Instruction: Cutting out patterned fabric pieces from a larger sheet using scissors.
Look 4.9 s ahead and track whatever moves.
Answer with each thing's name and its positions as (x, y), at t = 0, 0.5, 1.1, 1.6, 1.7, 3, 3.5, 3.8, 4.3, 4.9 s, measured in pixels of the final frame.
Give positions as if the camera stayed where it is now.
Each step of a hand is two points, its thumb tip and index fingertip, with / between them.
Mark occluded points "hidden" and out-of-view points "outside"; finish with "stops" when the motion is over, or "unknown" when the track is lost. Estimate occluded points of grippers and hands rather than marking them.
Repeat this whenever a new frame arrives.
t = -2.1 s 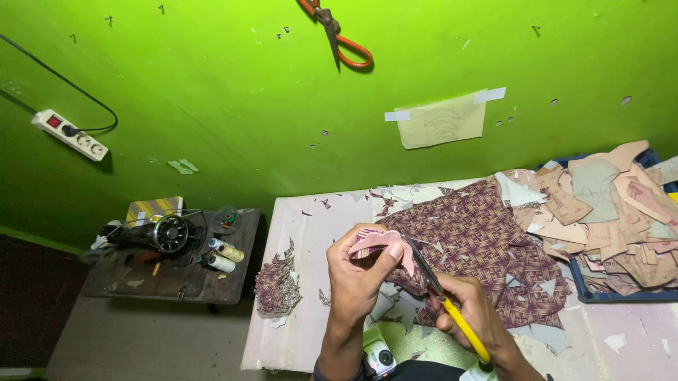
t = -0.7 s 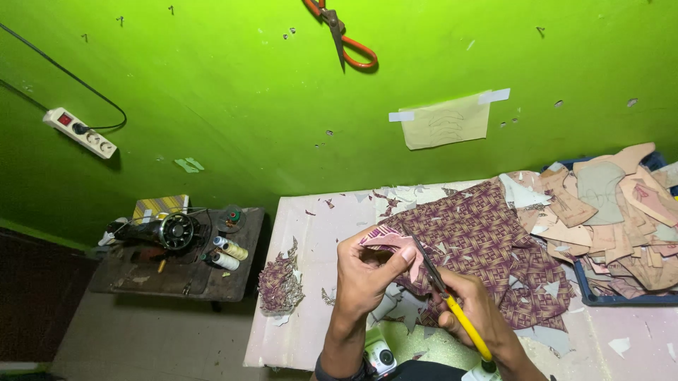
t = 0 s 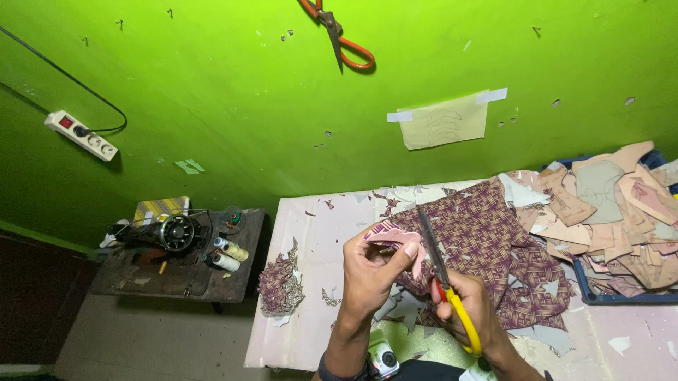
scissors with yellow and red handles: (444, 283) (488, 270) (448, 286) (432, 290) (433, 290) (436, 298) (434, 296) (433, 295) (433, 296) (440, 287)
small patterned fabric piece with pink template: (399, 240) (421, 264) (397, 249) (397, 252) (397, 253) (391, 266) (394, 267) (399, 264) stops
left hand: (412, 246)/(413, 238) (424, 283)/(416, 275) (398, 244)/(395, 240) (398, 251)/(396, 243) (397, 250)/(396, 242) (393, 264)/(385, 249) (398, 267)/(388, 253) (402, 267)/(392, 250) (402, 267)/(392, 252) (406, 273)/(397, 253)
right hand: (443, 311)/(442, 300) (436, 277)/(447, 276) (433, 302)/(439, 290) (424, 311)/(420, 286) (426, 310)/(419, 285) (434, 325)/(435, 301) (432, 322)/(434, 297) (434, 316)/(424, 299) (436, 318)/(433, 309) (430, 312)/(438, 301)

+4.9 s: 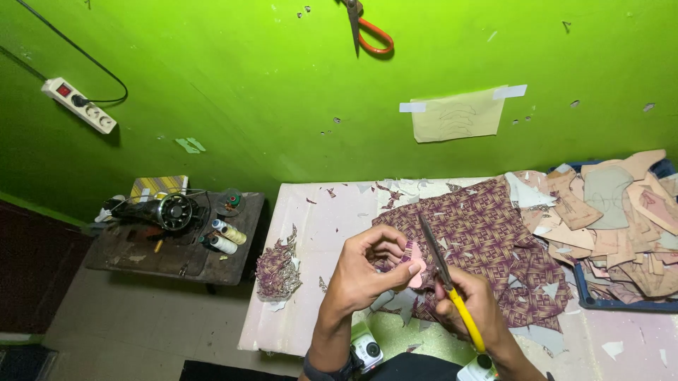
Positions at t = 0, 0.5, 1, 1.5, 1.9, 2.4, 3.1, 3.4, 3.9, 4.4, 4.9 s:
scissors with yellow and red handles: (447, 284) (477, 275) (495, 277) (497, 274) (462, 285) (448, 278) (457, 298) (462, 303) (411, 317) (409, 325) (382, 301)
small patterned fabric piece with pink template: (414, 261) (413, 275) (429, 253) (430, 250) (402, 238) (375, 227) (346, 236) (329, 242) (300, 237) (321, 226) (315, 212)
left hand: (417, 268)/(407, 248) (420, 281)/(423, 257) (428, 272)/(427, 249) (433, 268)/(425, 245) (411, 253)/(404, 232) (385, 241)/(375, 220) (356, 253)/(346, 235) (337, 258)/(329, 241) (306, 255)/(301, 237) (322, 242)/(320, 224) (315, 229)/(314, 210)
right hand: (437, 309)/(443, 298) (435, 283)/(452, 277) (445, 283)/(458, 273) (446, 277)/(462, 270) (445, 299)/(450, 284) (434, 287)/(460, 291) (456, 316)/(469, 300) (442, 321)/(446, 321) (392, 332)/(404, 329) (391, 345)/(410, 325) (357, 330)/(386, 311)

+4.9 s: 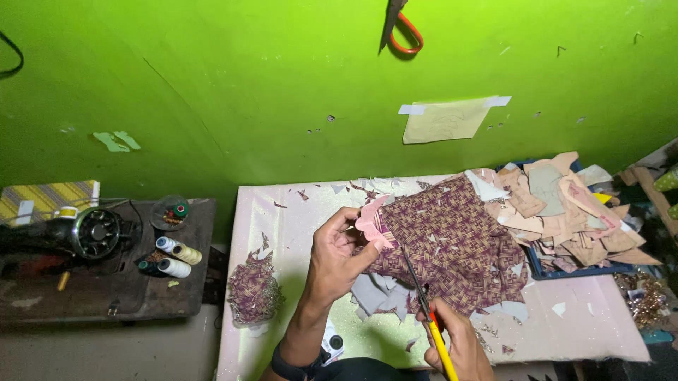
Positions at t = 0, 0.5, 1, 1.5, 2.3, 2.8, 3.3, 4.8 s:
scissors with yellow and red handles: (427, 310) (413, 309) (422, 317) (429, 318) (432, 310) (430, 308) (431, 311) (460, 265)
small patterned fabric piece with pink template: (375, 223) (374, 235) (385, 246) (390, 248) (395, 254) (396, 257) (404, 261) (397, 300)
left hand: (379, 244)/(372, 221) (378, 259)/(372, 231) (386, 271)/(374, 229) (394, 275)/(379, 226) (399, 283)/(394, 236) (399, 284)/(396, 236) (406, 287)/(403, 244) (386, 325)/(389, 284)
right hand: (419, 348)/(423, 318) (418, 335)/(404, 318) (428, 348)/(414, 326) (437, 354)/(432, 334) (422, 338)/(435, 327) (424, 336)/(435, 331) (424, 338)/(431, 328) (416, 291)/(427, 275)

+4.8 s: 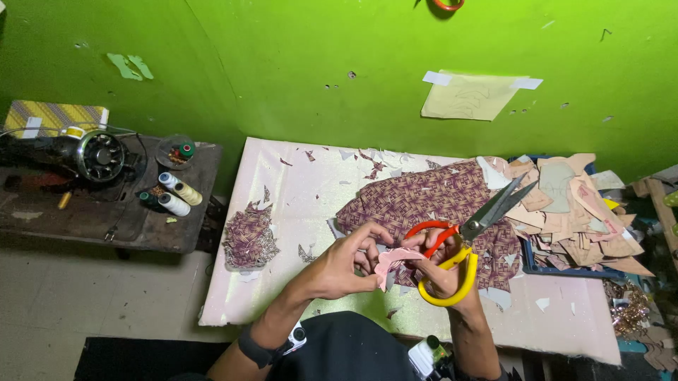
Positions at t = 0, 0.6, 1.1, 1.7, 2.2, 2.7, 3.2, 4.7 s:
scissors with yellow and red handles: (463, 237) (462, 239) (465, 241) (465, 247) (464, 248) (463, 244) (461, 243) (430, 305)
small patterned fabric piece with pink template: (395, 261) (390, 264) (386, 264) (387, 267) (393, 270) (392, 269) (393, 268) (367, 258)
left hand: (381, 282)/(390, 244) (373, 284)/(385, 251) (374, 283)/(386, 256) (378, 247)/(382, 243) (397, 261)/(405, 253) (394, 251)/(403, 255) (396, 258)/(398, 255) (360, 246)/(370, 243)
right hand: (415, 257)/(428, 243) (416, 256)/(428, 247) (415, 260)/(431, 247) (415, 259)/(432, 251) (417, 259)/(434, 254) (418, 256)/(434, 255) (417, 255)/(431, 248) (438, 326)/(437, 314)

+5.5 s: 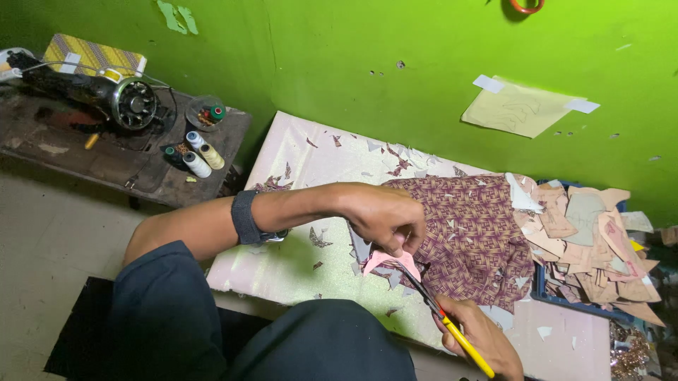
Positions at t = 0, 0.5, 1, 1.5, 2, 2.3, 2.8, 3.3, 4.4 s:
scissors with yellow and red handles: (439, 312) (438, 314) (436, 312) (435, 314) (432, 310) (434, 311) (440, 304) (454, 277) (438, 246)
small patterned fabric piece with pink template: (392, 261) (393, 268) (396, 271) (395, 272) (394, 273) (397, 274) (418, 242) (412, 227) (403, 235)
left hand: (393, 257)/(405, 252) (395, 261)/(408, 257) (401, 267)/(411, 260) (397, 269)/(408, 265) (396, 268)/(404, 261) (397, 271)/(406, 262) (415, 232)/(421, 228) (407, 237)/(402, 228) (391, 220)/(394, 223)
right hand: (450, 331)/(445, 323) (434, 340)/(448, 327) (433, 340)/(444, 324) (440, 345)/(445, 326) (436, 342)/(445, 325) (445, 347)/(449, 325) (459, 335)/(445, 323) (437, 290)/(442, 286) (410, 249)/(426, 249)

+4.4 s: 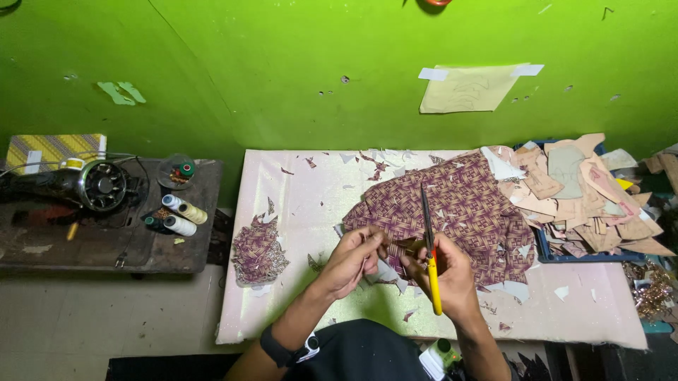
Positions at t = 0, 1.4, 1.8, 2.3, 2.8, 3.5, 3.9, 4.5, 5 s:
scissors with yellow and red handles: (430, 252) (416, 289) (422, 288) (415, 283) (416, 280) (416, 275) (421, 273) (451, 305) (465, 301)
small patterned fabric piece with pink template: (394, 250) (371, 226) (371, 227) (379, 236) (386, 245) (394, 231) (403, 237) (383, 252) (452, 285)
left hand: (378, 237)/(383, 239) (369, 230)/(367, 226) (371, 229)/(371, 225) (377, 240)/(374, 227) (386, 243)/(384, 236) (397, 234)/(396, 233) (400, 230)/(397, 225) (382, 248)/(381, 247) (450, 288)/(447, 284)
right hand: (404, 262)/(419, 258) (407, 297)/(416, 297) (413, 298)/(426, 295) (403, 292)/(416, 287) (402, 289)/(422, 286) (404, 283)/(414, 285) (409, 278)/(415, 283) (461, 319)/(464, 309) (479, 305)/(474, 297)

